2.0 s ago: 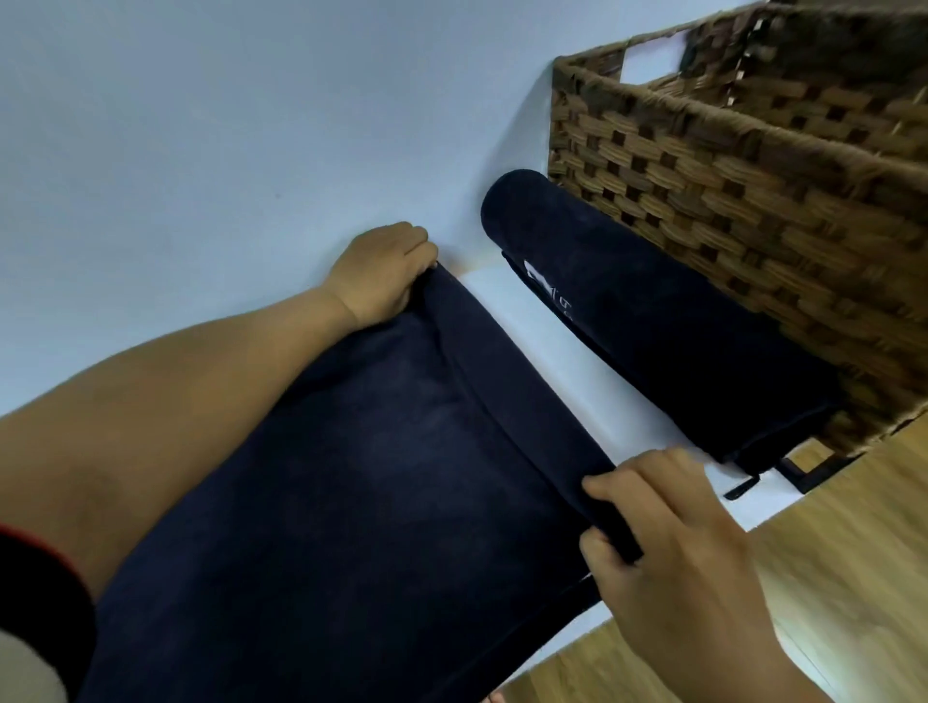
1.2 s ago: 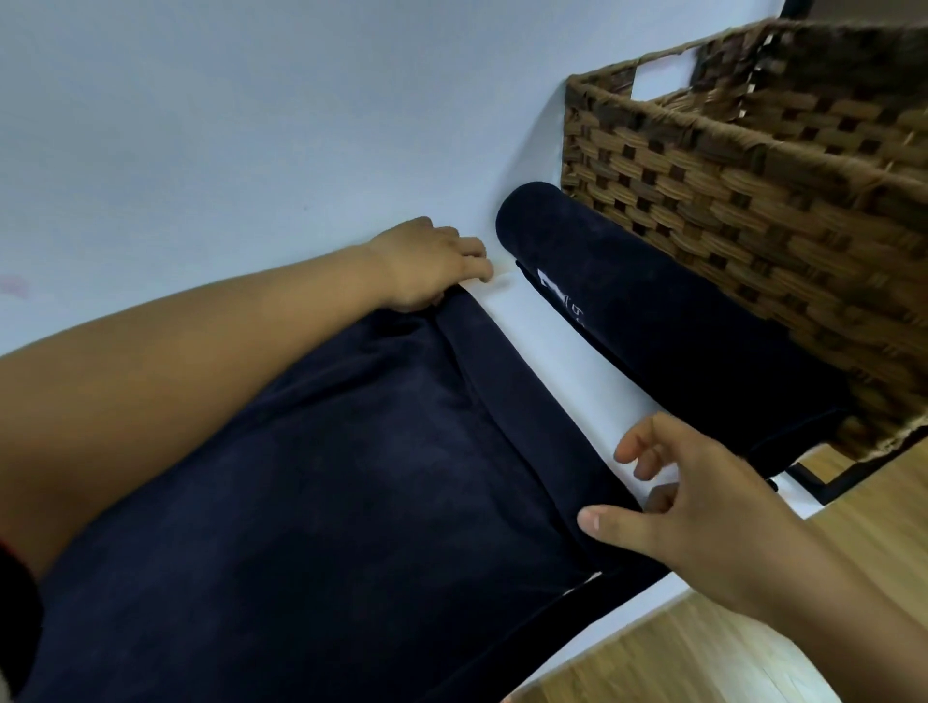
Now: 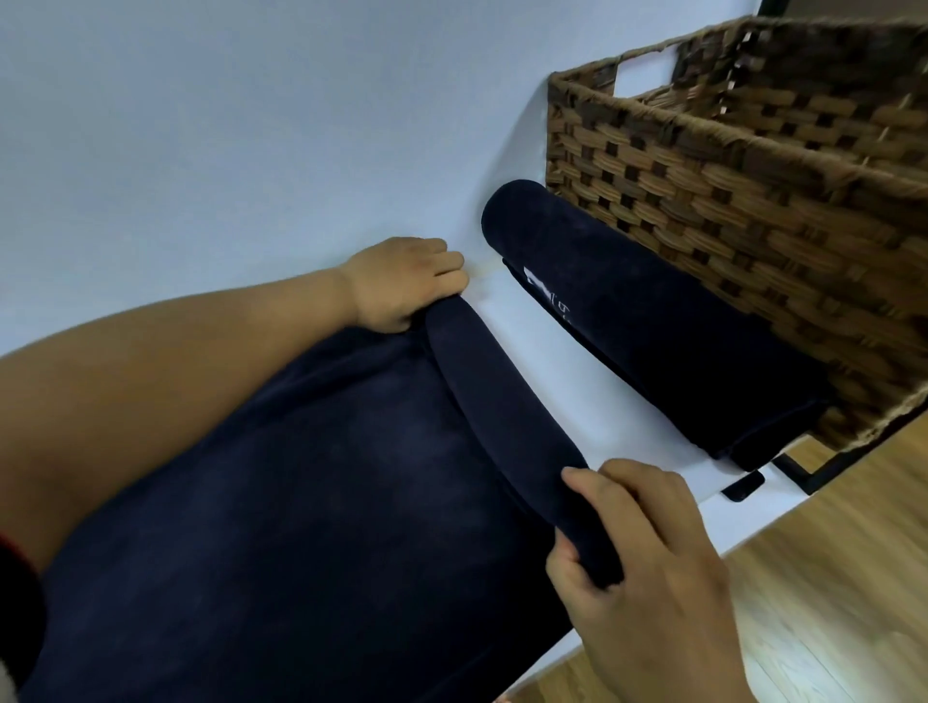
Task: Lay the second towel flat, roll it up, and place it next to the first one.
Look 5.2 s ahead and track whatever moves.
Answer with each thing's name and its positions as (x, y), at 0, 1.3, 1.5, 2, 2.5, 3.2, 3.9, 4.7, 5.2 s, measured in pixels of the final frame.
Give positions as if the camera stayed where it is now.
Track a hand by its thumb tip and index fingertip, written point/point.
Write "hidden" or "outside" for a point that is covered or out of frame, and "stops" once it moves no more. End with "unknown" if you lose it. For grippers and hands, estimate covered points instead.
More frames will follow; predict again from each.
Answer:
navy towel: (341, 507) (325, 510) (334, 521) (276, 532) (261, 526) (305, 550) (228, 577) (295, 529) (291, 537)
left hand: (412, 297)/(440, 289) (415, 301)/(448, 304) (405, 310)/(425, 294) (355, 328)/(383, 302) (378, 318)/(436, 322) (384, 313)/(437, 304) (333, 352)/(344, 341) (381, 342)/(437, 338) (293, 389)/(334, 324)
right hand: (579, 524)/(565, 472) (508, 499)/(541, 452) (509, 530)/(521, 474) (472, 527)/(474, 506) (437, 524)/(489, 402) (564, 518)/(535, 427) (466, 593)/(453, 564) (459, 497)/(505, 381) (291, 667)/(377, 506)

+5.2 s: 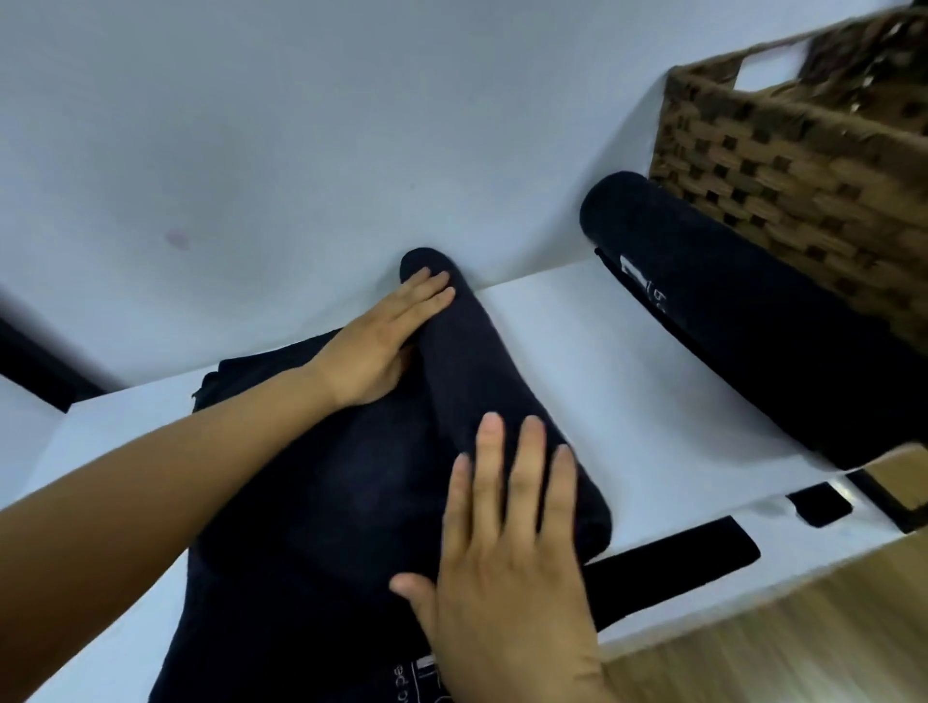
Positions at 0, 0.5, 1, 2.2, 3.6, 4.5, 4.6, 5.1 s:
navy towel: (399, 464) (389, 483) (454, 431) (454, 436) (527, 400) (498, 390) (498, 398) (461, 418)
left hand: (399, 344)/(443, 290) (421, 334)/(452, 297) (480, 302)/(542, 280) (434, 346)/(516, 331) (491, 345)/(556, 305) (468, 367)/(464, 317) (493, 329)/(498, 275) (416, 361)/(441, 327)
right hand: (402, 561)/(481, 444) (449, 495)/(541, 377) (559, 441)/(614, 339) (531, 467)/(594, 357) (584, 490)/(610, 365) (569, 527)/(521, 448) (526, 570)/(497, 500) (462, 569)/(511, 418)

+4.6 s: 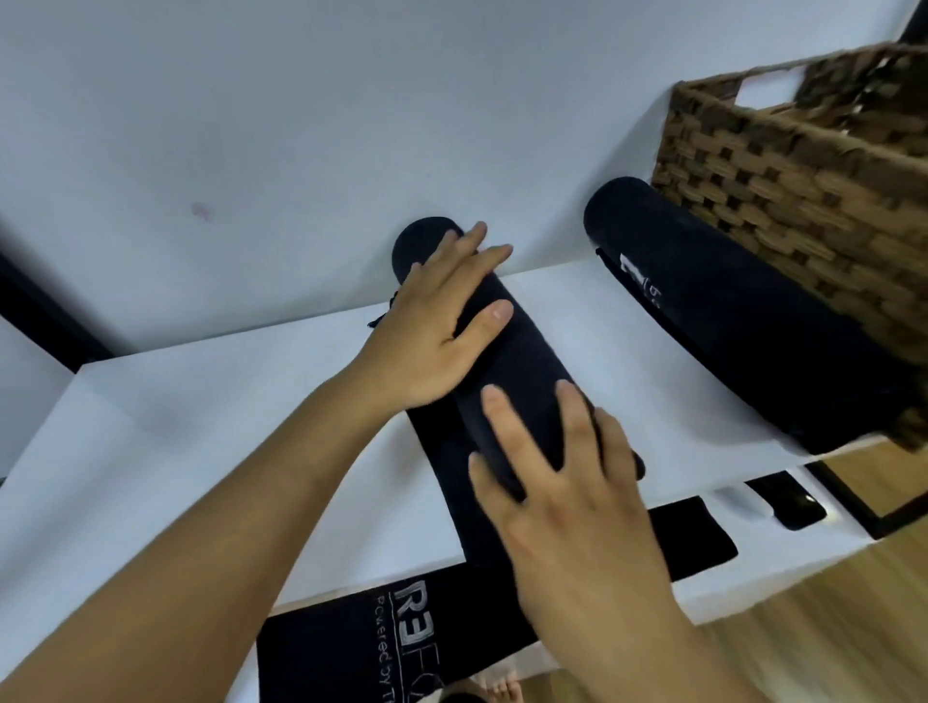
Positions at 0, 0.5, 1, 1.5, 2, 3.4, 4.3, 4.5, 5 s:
navy towel: (500, 370) (465, 384) (643, 338) (640, 326) (632, 308) (632, 328) (661, 348) (669, 355) (681, 280)
left hand: (499, 306)/(506, 259) (424, 334)/(449, 306) (619, 280)/(639, 263) (636, 225)/(610, 216) (611, 239)/(584, 210) (711, 252)/(694, 210) (667, 270)/(569, 269) (680, 277)/(574, 274) (652, 208)/(570, 222)
right hand: (517, 527)/(493, 464) (462, 513)/(515, 376) (657, 437)/(712, 341) (683, 460)/(694, 365) (653, 416)/(685, 353) (642, 419)/(658, 353) (692, 503)/(695, 401) (678, 511)/(705, 410) (774, 436)/(731, 358)

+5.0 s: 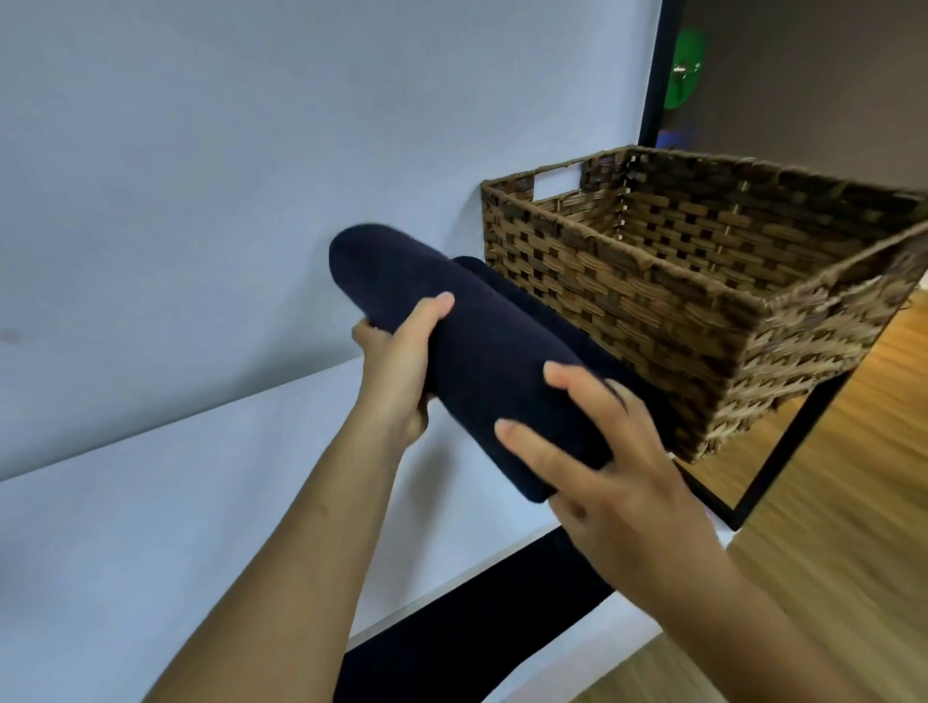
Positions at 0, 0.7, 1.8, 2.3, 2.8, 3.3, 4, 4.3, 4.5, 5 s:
navy towel: (478, 355) (563, 306) (564, 303) (565, 316) (561, 314) (557, 310) (556, 278) (537, 276) stops
left hand: (447, 298)/(397, 310) (519, 223)/(468, 205) (579, 248)/(535, 215) (582, 248)/(557, 215) (548, 247)/(549, 212) (544, 240)/(516, 202) (710, 377)/(595, 305) (764, 432)/(624, 317) (750, 611)/(678, 464) outside
right hand: (570, 477)/(508, 423) (633, 405)/(598, 334) (581, 374)/(572, 325) (592, 372)/(582, 327) (589, 393)/(593, 340) (579, 383)/(583, 340) (610, 537)/(653, 456) (587, 621)/(619, 542) (573, 678)/(581, 615) outside

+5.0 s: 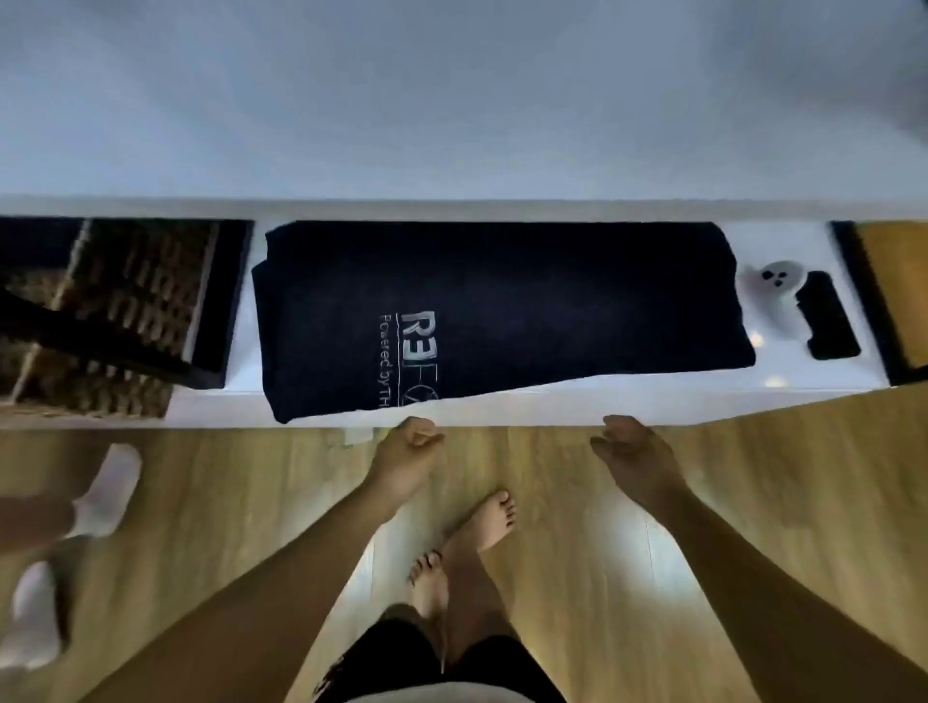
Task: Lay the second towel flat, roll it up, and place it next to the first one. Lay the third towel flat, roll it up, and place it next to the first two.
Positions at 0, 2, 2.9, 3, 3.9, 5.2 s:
navy towel with white logo: (500, 312) (460, 360) (412, 440) (402, 492) (417, 139) (424, 87)
left hand: (445, 439)/(443, 432) (196, 470)/(210, 442) outside outside (124, 16)/outside outside
right hand: (594, 440)/(603, 422) (683, 378)/(687, 379) outside/(927, 262) outside (668, 74)/outside outside

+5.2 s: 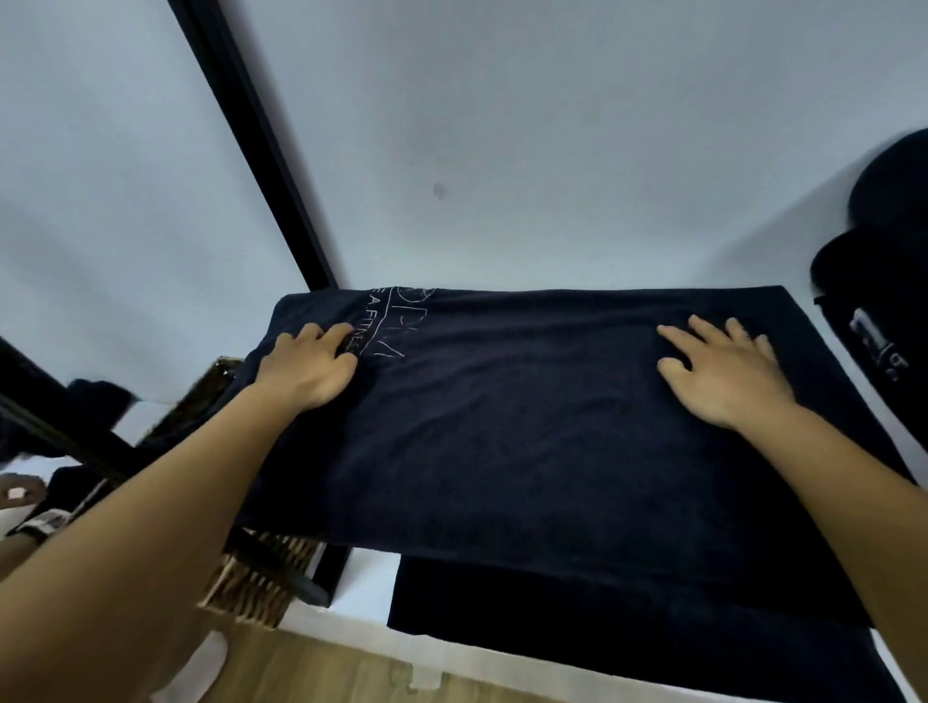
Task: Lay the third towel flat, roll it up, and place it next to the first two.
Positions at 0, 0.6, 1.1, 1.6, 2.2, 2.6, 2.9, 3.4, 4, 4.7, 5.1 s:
navy towel with white logo: (522, 428) (478, 428) (448, 430) (520, 431) (667, 477) (681, 483) (675, 476) (661, 456) (668, 456) (660, 453) (652, 447)
left hand: (350, 352)/(349, 324) (394, 323)/(385, 292) (381, 316)/(369, 295) (476, 330)/(462, 302) (816, 373)/(799, 335) (827, 394)/(867, 396) (839, 398)/(866, 402) (790, 337)/(820, 342) (772, 294)/(776, 290) (777, 289)/(763, 295) (777, 283)/(766, 288)
right hand: (664, 357)/(666, 327) (486, 318)/(500, 295) (510, 326)/(516, 307) (716, 449)/(729, 422) outside outside outside outside outside outside (905, 581)/(899, 574)

